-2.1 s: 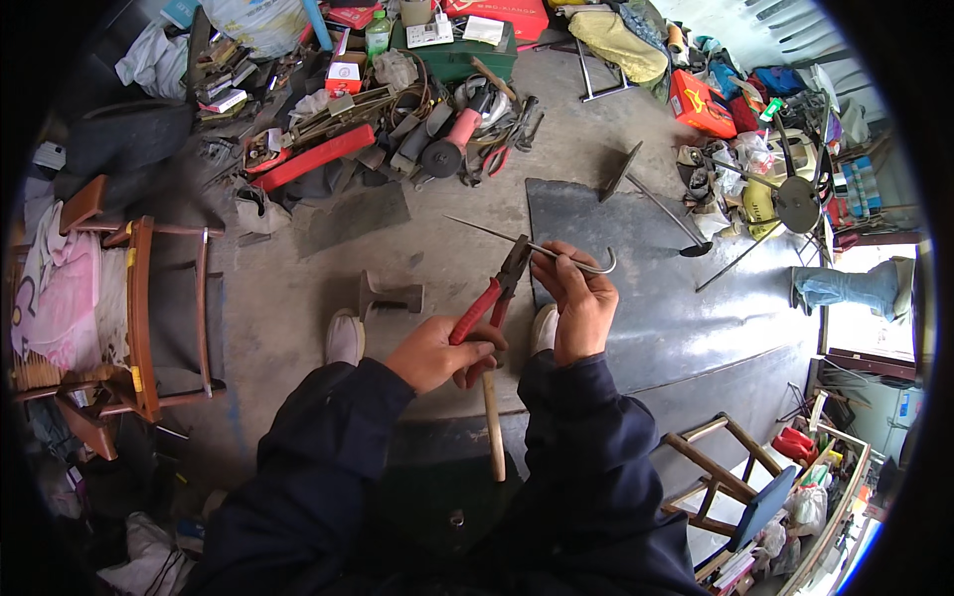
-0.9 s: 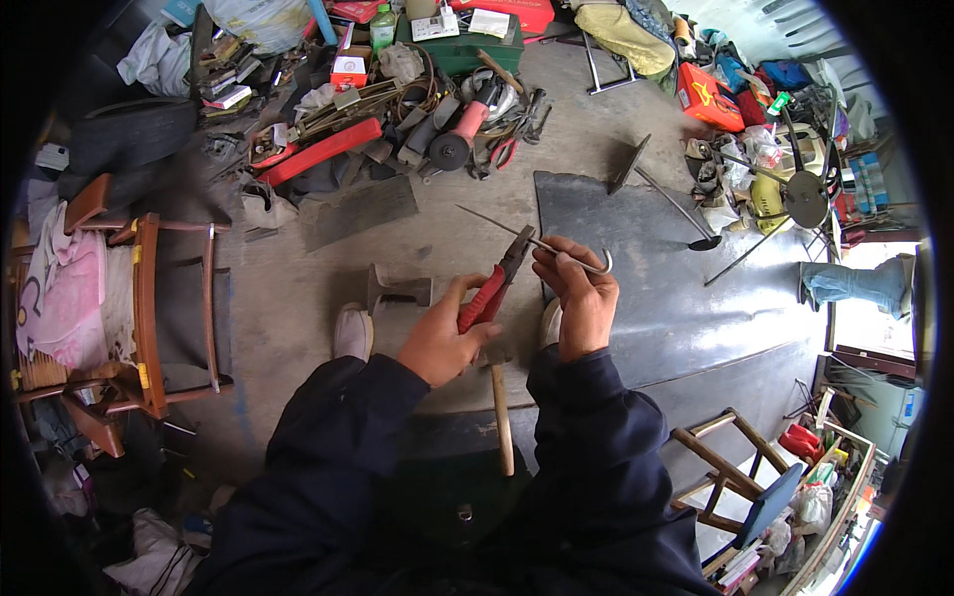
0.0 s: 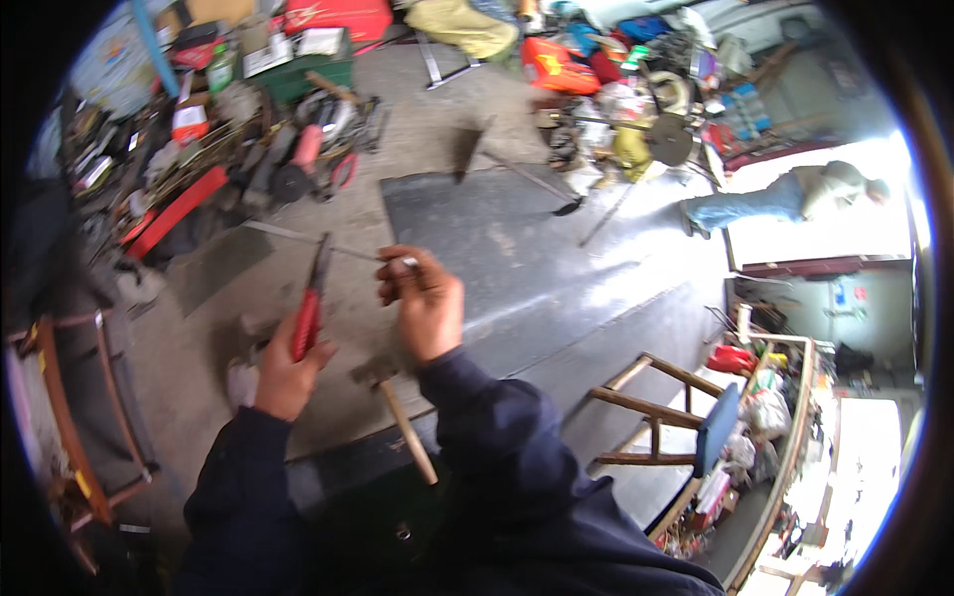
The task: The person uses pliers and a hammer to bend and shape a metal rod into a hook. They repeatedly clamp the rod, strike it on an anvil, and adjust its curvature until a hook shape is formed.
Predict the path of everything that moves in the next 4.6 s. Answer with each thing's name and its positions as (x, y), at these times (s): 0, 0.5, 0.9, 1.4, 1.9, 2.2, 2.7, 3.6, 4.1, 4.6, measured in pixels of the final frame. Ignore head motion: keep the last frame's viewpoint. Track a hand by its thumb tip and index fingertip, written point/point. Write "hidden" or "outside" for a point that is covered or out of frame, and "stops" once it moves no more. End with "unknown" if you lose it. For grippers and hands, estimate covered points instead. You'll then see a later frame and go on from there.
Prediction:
red-handled pliers: (313, 297) (300, 299) (291, 294) (309, 296) (264, 318) (250, 319) (260, 318) (216, 308) (157, 304) (134, 332)
thin metal rod with hooked end: (328, 246) (316, 249) (306, 242) (308, 245) (264, 267) (247, 264) (257, 266) (220, 253) (147, 248) (116, 280)
left hand: (331, 346)/(318, 325) (317, 343)/(310, 336) (305, 339)/(297, 321) (325, 343)/(304, 337) (284, 362)/(266, 356) (268, 363)/(250, 354) (277, 367)/(263, 356) (243, 351)/(233, 353) (191, 338)/(182, 343) (162, 363)/(159, 365)
right hand: (397, 263)/(382, 256) (381, 273)/(369, 256) (378, 266)/(368, 251) (400, 255)/(377, 255) (363, 273)/(338, 280) (351, 272)/(329, 276) (355, 270)/(344, 291) (328, 296)/(312, 282) (324, 338)/(320, 331) (255, 352)/(280, 320)

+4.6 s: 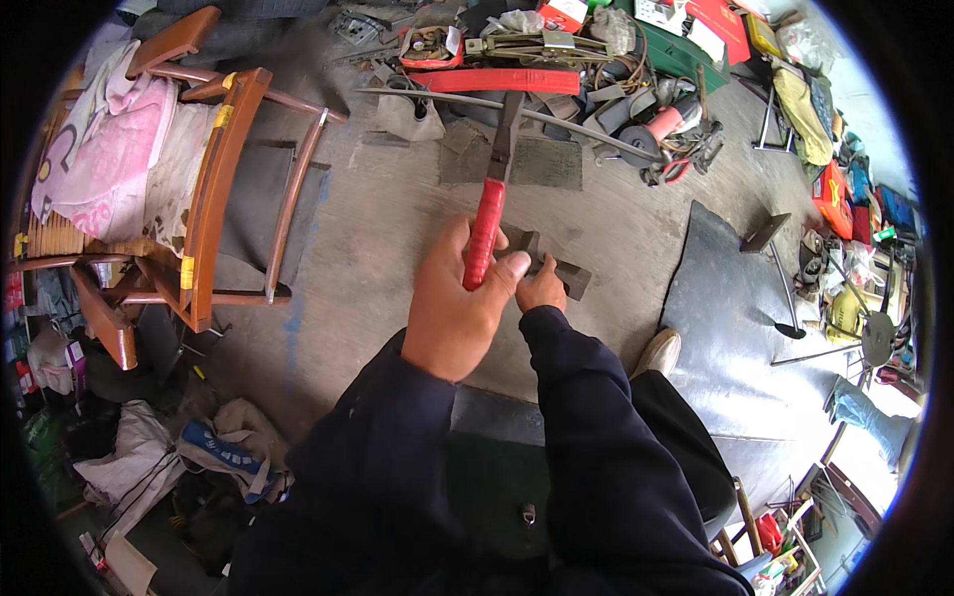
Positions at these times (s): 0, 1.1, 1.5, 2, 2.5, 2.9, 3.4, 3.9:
red-handled pliers: (493, 186) (575, 225) (589, 235) (575, 253) (542, 271) (552, 265) stops
thin metal rod with hooked end: (511, 109) (606, 164) (618, 188) (605, 225) (565, 248) (576, 244) stops
wooden-handled hammer: (586, 417) (586, 417) (586, 417) (586, 417) (580, 416) (595, 413) (629, 384) (623, 359)
small steel anvil block: (546, 262) (607, 300) (591, 292) stops
left hand: (523, 257)/(501, 250) (585, 289)/(565, 276) (590, 296)/(574, 283) (558, 287)/(543, 279) (529, 298)/(518, 291) (537, 286)/(527, 276) (539, 284)/(528, 280) (538, 287)/(530, 283)
right hand: (513, 270)/(552, 256) (631, 302)/(630, 308) (607, 313)/(594, 315) (591, 378)/(606, 376) (561, 416)/(562, 418) (588, 390)/(581, 395) (614, 375)/(615, 375) (606, 351)/(609, 355)

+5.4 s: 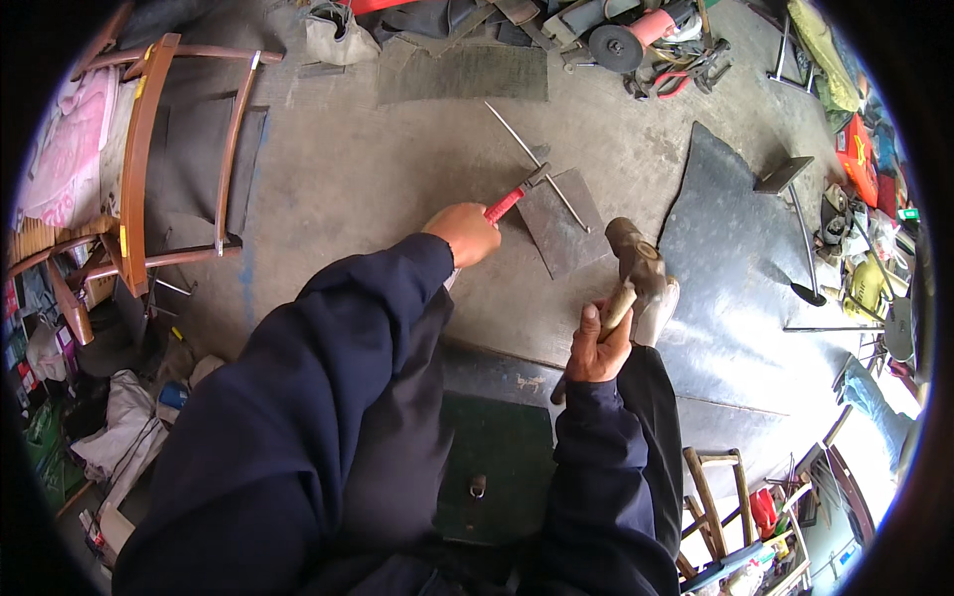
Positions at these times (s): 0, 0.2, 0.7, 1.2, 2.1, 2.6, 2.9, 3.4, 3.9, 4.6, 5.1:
red-handled pliers: (517, 194) (522, 192) (516, 197) (513, 198) (480, 233) (468, 263) (543, 481) outside outside outside outside
thin metal rod with hooked end: (538, 165) (542, 165) (543, 169) (540, 169) (585, 242) (678, 394) (595, 491) (553, 594) outside outside outside
wooden-handled hammer: (608, 316) (589, 295) (578, 360) (555, 372) (539, 362) stops
left hand: (492, 228)/(480, 231) (494, 228)/(485, 230) (494, 226)/(482, 227) (493, 228)/(479, 230) (464, 277)/(477, 246) (504, 332)/(514, 293) (582, 495)/(597, 473) outside/(572, 590) outside outside outside
right hand: (586, 302)/(591, 306) (570, 289)/(581, 297) (592, 318)/(588, 332) (579, 335)/(597, 327) (621, 317)/(607, 312) (675, 468)/(648, 456) (593, 546)/(563, 540) outside/(538, 577) outside outside outside

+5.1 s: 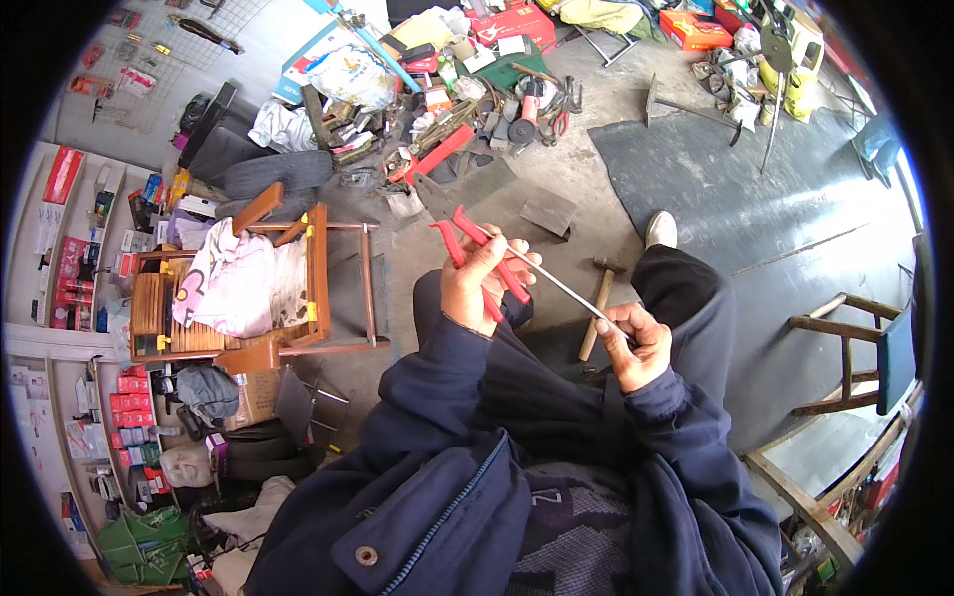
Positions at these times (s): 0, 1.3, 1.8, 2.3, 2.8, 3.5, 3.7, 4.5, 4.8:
red-handled pliers: (467, 243) (472, 257) (479, 262) (455, 267) (461, 274) (478, 281) (499, 278) (505, 275) (510, 276)
thin metal rod with hooked end: (555, 280) (565, 307) (562, 305) (546, 287) (542, 295) (557, 320) (559, 329) (563, 310) (569, 318)
left hand: (494, 240)/(499, 230) (499, 247)/(500, 244) (506, 255)/(507, 254) (475, 254)/(481, 254) (479, 261)/(485, 263) (497, 273)/(500, 277) (523, 281)/(524, 281) (526, 275)/(529, 272) (530, 277)/(533, 276)
right hand: (603, 324)/(604, 325) (601, 316)/(567, 313) (598, 324)/(575, 324) (595, 341)/(594, 313) (594, 339)/(594, 346) (624, 310)/(585, 330) (586, 341)/(568, 350) (599, 336)/(587, 343) (590, 340)/(578, 339)

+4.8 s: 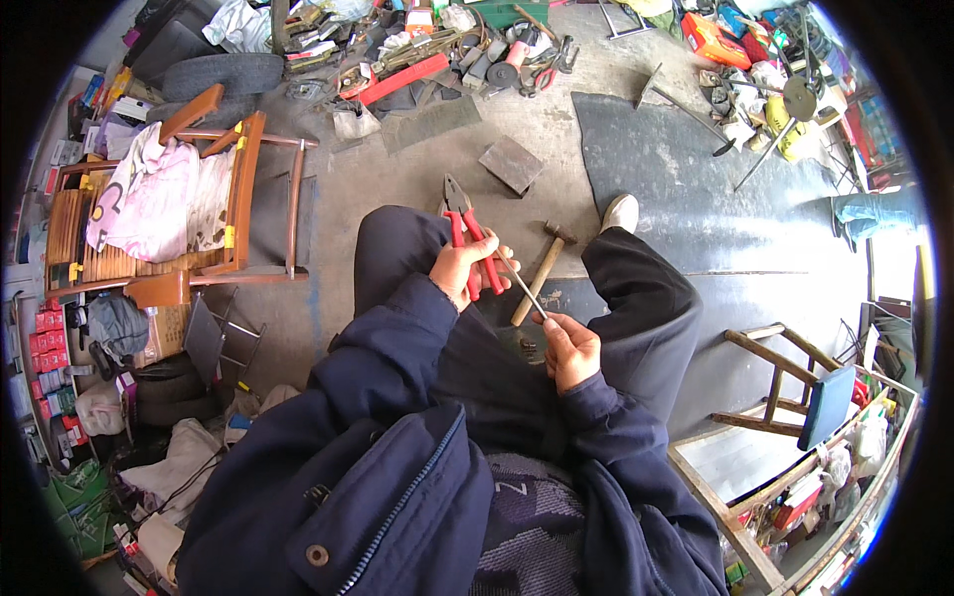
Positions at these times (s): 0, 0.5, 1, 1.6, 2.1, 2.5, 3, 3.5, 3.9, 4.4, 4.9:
red-handled pliers: (468, 232) (469, 234) (465, 229) (463, 226) (454, 222) (454, 219) (458, 218) (465, 217) (465, 217) (453, 218) (443, 217)
thin metal rod with hooked end: (528, 294) (532, 292) (527, 283) (527, 284) (527, 275) (528, 283) (525, 287) (530, 286) (532, 278) (535, 283) (531, 273)
left hand: (491, 239)/(494, 237) (493, 237)/(497, 240) (489, 231)/(491, 232) (490, 232)/(491, 231) (479, 221)/(483, 219) (480, 220)/(482, 220) (488, 224)/(490, 222) (496, 230)/(498, 224) (494, 230)/(496, 222) (480, 220)/(481, 217) (469, 214)/(471, 213)
right hand: (548, 322)/(534, 317) (565, 315)/(541, 304) (558, 317)/(537, 305) (556, 312)/(535, 313) (563, 312)/(541, 311) (558, 313)/(540, 319) (550, 318)/(534, 333) (553, 313)/(541, 325) (556, 313)/(547, 319) (575, 309)/(540, 312) (588, 324)/(575, 308)

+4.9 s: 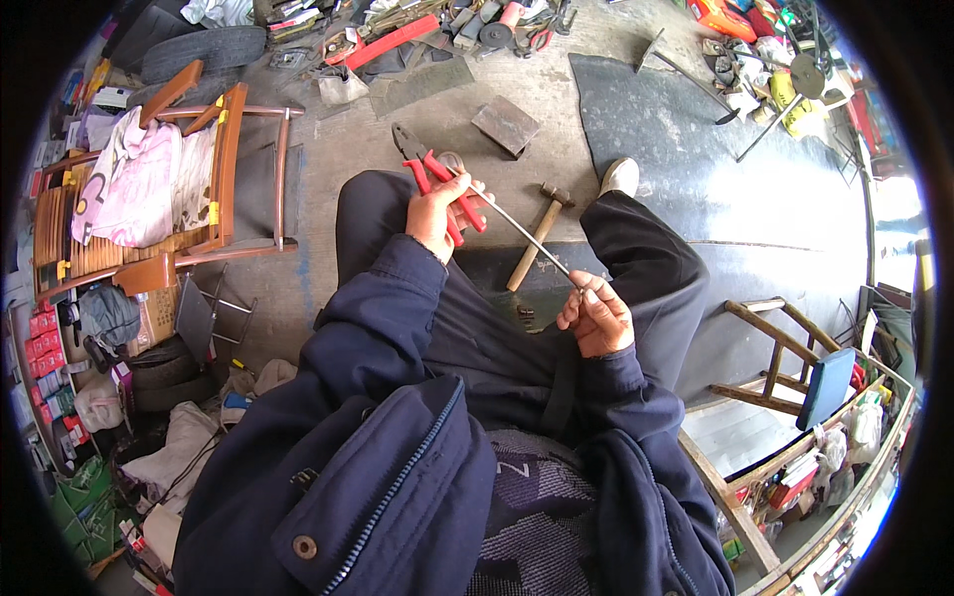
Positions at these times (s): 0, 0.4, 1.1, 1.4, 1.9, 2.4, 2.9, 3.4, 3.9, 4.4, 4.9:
red-handled pliers: (434, 179) (436, 180) (442, 184) (447, 181) (443, 182) (443, 187) (459, 201) (457, 181) (370, 97) (417, 182) (429, 152)
thin metal rod with hooked end: (529, 237) (529, 247) (531, 250) (536, 253) (538, 241) (527, 254) (570, 221) (597, 252) (562, 268) (564, 223) (558, 211)
left hand: (462, 175)/(464, 174) (462, 177)/(465, 177) (470, 182)/(474, 183) (476, 183)/(477, 186) (470, 181)/(473, 181) (463, 187)/(468, 181) (472, 203)/(476, 202) (471, 181)/(474, 187) (394, 117)/(384, 112) (420, 199)/(406, 187) (433, 167)/(418, 148)
right hand: (590, 292)/(575, 275) (601, 285)/(578, 291) (605, 284)/(582, 300) (606, 284)/(587, 304) (591, 284)/(577, 265) (559, 285)/(545, 275) (566, 272)/(557, 260) (587, 270)/(575, 277) (583, 272)/(566, 274) (587, 239)/(580, 248) (587, 181)/(568, 194)

